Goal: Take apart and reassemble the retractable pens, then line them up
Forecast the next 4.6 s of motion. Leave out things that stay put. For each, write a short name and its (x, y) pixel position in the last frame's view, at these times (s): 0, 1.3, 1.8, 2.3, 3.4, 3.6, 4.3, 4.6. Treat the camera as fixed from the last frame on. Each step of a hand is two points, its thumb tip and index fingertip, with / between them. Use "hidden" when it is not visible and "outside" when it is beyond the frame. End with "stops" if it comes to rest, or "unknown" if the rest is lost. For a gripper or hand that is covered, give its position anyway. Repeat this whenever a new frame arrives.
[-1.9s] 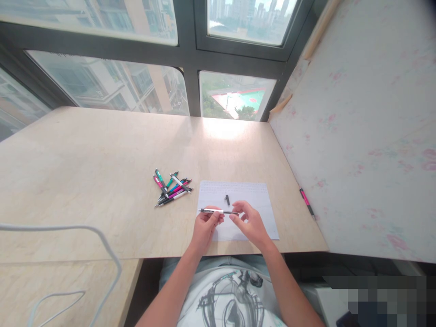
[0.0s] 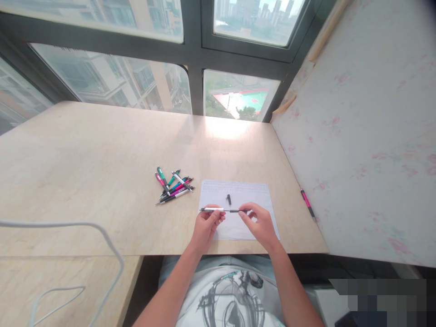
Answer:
narrow black pen tube: (235, 211) (233, 199) stops
thin ink refill: (228, 211) (231, 210) (234, 214) (234, 213) (247, 212) (246, 203) (233, 212) (232, 213)
right hand: (242, 213)/(240, 212) (242, 201)/(237, 207) (241, 217)/(237, 218) (248, 216)/(244, 218) (259, 216)/(256, 216) (255, 209)/(252, 209) (241, 216)/(239, 217) (246, 205)/(243, 205)

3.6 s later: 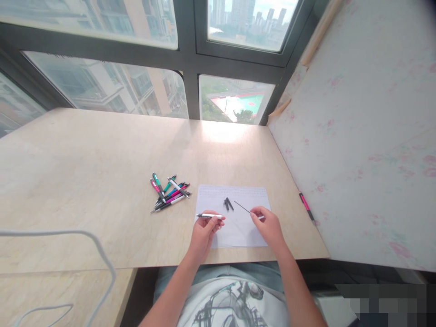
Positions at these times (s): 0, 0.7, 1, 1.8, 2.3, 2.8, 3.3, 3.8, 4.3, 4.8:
white pen barrel with clip: (210, 215) (211, 216) (210, 215) (212, 216) (212, 216) (213, 215) (213, 215) (226, 219) (235, 215) (242, 205)
thin ink refill: (244, 208) (230, 218) (229, 220) (236, 209) stops
left hand: (217, 217)/(218, 216) (219, 218)/(220, 217) (217, 217)/(218, 215) (221, 219)/(222, 217) (219, 218)/(220, 216) (220, 218)/(220, 216) (220, 218)/(221, 216) (232, 224)/(232, 222) (227, 221)/(223, 210) (225, 226)/(227, 221)
right hand: (253, 214)/(250, 214) (239, 222)/(236, 223) (243, 210)/(241, 210) (244, 219)/(240, 217) (236, 215)/(234, 213) (237, 212)/(235, 213) (235, 215)/(231, 217) (233, 217)/(229, 221) (240, 224)/(239, 224) (245, 214)/(246, 217)

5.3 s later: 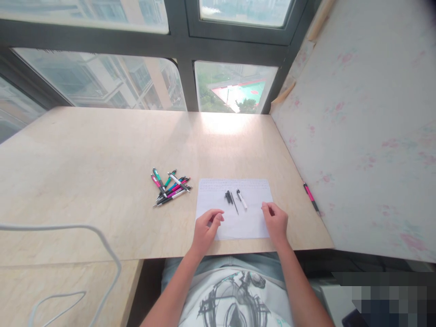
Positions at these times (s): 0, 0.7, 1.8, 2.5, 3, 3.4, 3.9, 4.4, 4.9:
white pen barrel with clip: (241, 199) (242, 198) (219, 211) (214, 211) (213, 210) (214, 211) (212, 209) (211, 209) (205, 206)
left hand: (221, 216)/(225, 216) (222, 217)/(225, 214) (223, 213)/(226, 212) (222, 213)/(224, 211) (221, 212)/(222, 210) (222, 213)/(223, 210) (219, 211)/(220, 208) (219, 212)/(220, 209) (209, 207)/(211, 206)
right hand: (265, 205)/(263, 213) (245, 207)/(246, 203) (238, 204)/(236, 208) (239, 205)/(237, 207) (233, 215)/(230, 215) (232, 217)/(225, 210) (227, 215)/(225, 215) (225, 215)/(225, 218) (240, 212)/(241, 210)

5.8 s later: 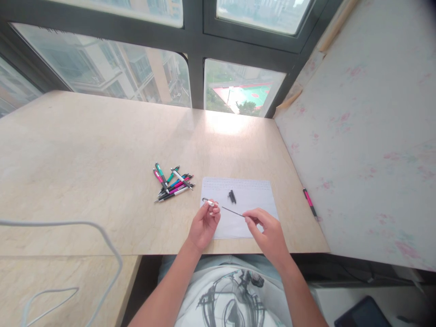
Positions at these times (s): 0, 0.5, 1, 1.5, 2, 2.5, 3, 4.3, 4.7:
small metal spring: hidden hidden hidden hidden hidden (240, 199) (247, 210) stops
left hand: (210, 203)/(210, 202) (212, 204)/(213, 203) (220, 207)/(221, 204) stops
right hand: (249, 219)/(243, 220) (247, 219)/(240, 219) (245, 218)/(237, 215) (247, 207)/(239, 202) (240, 202)/(234, 195) (243, 202)/(238, 199) (250, 210)/(251, 209) (247, 214)/(245, 212) (248, 213)/(247, 213)

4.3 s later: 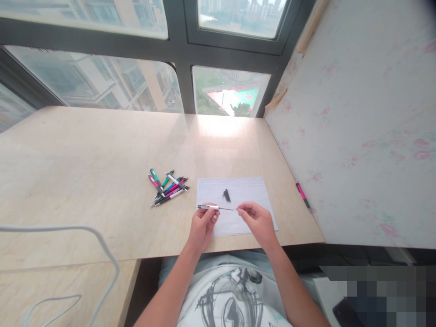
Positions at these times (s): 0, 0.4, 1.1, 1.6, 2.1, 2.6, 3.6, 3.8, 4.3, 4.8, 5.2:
white pen barrel with clip: (208, 207) (207, 206) (212, 207) (211, 207) (211, 208) (212, 208) (218, 215) stops
narrow black pen tube: (228, 195) (228, 195) (228, 195) (229, 194) (238, 200) (246, 211) (235, 215) stops
left hand: (214, 209)/(214, 206) (212, 208)/(213, 205) (219, 211)/(219, 208) (217, 209)/(218, 206) (217, 209)/(218, 207) (218, 210)/(219, 208) (225, 217)/(224, 215) stops
right hand: (240, 211)/(238, 209) (241, 210)/(241, 209) (235, 213)/(233, 211) (231, 201)/(228, 191) (244, 205)/(240, 204) (253, 213)/(249, 214) (241, 212)/(241, 224) (239, 215)/(237, 212) (239, 215)/(238, 216) (242, 212)/(241, 225) (240, 214)/(240, 226)

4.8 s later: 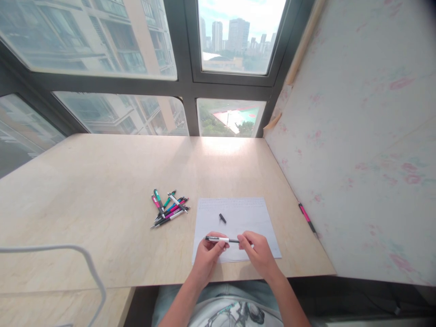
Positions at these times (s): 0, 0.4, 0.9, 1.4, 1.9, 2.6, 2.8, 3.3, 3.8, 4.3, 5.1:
black rubber grip sleeve: (223, 218) (223, 218) (223, 218) (223, 218) (223, 218) (245, 225) (251, 237) (238, 239) (232, 238) stops
silver pen tip cone: (220, 219) (220, 219) (220, 219) (220, 219) (220, 219) (220, 219) (220, 219) (220, 219) (220, 219) (221, 219) (240, 240)
right hand: (241, 236)/(241, 251) (239, 239)/(239, 252) (239, 236)/(243, 255) (240, 237)/(244, 254) (228, 226)/(229, 222) (247, 230)/(247, 227) (257, 240)/(254, 238) (244, 243)/(241, 240) (241, 241)/(235, 230) (226, 221)/(222, 224) (245, 242)/(241, 241)

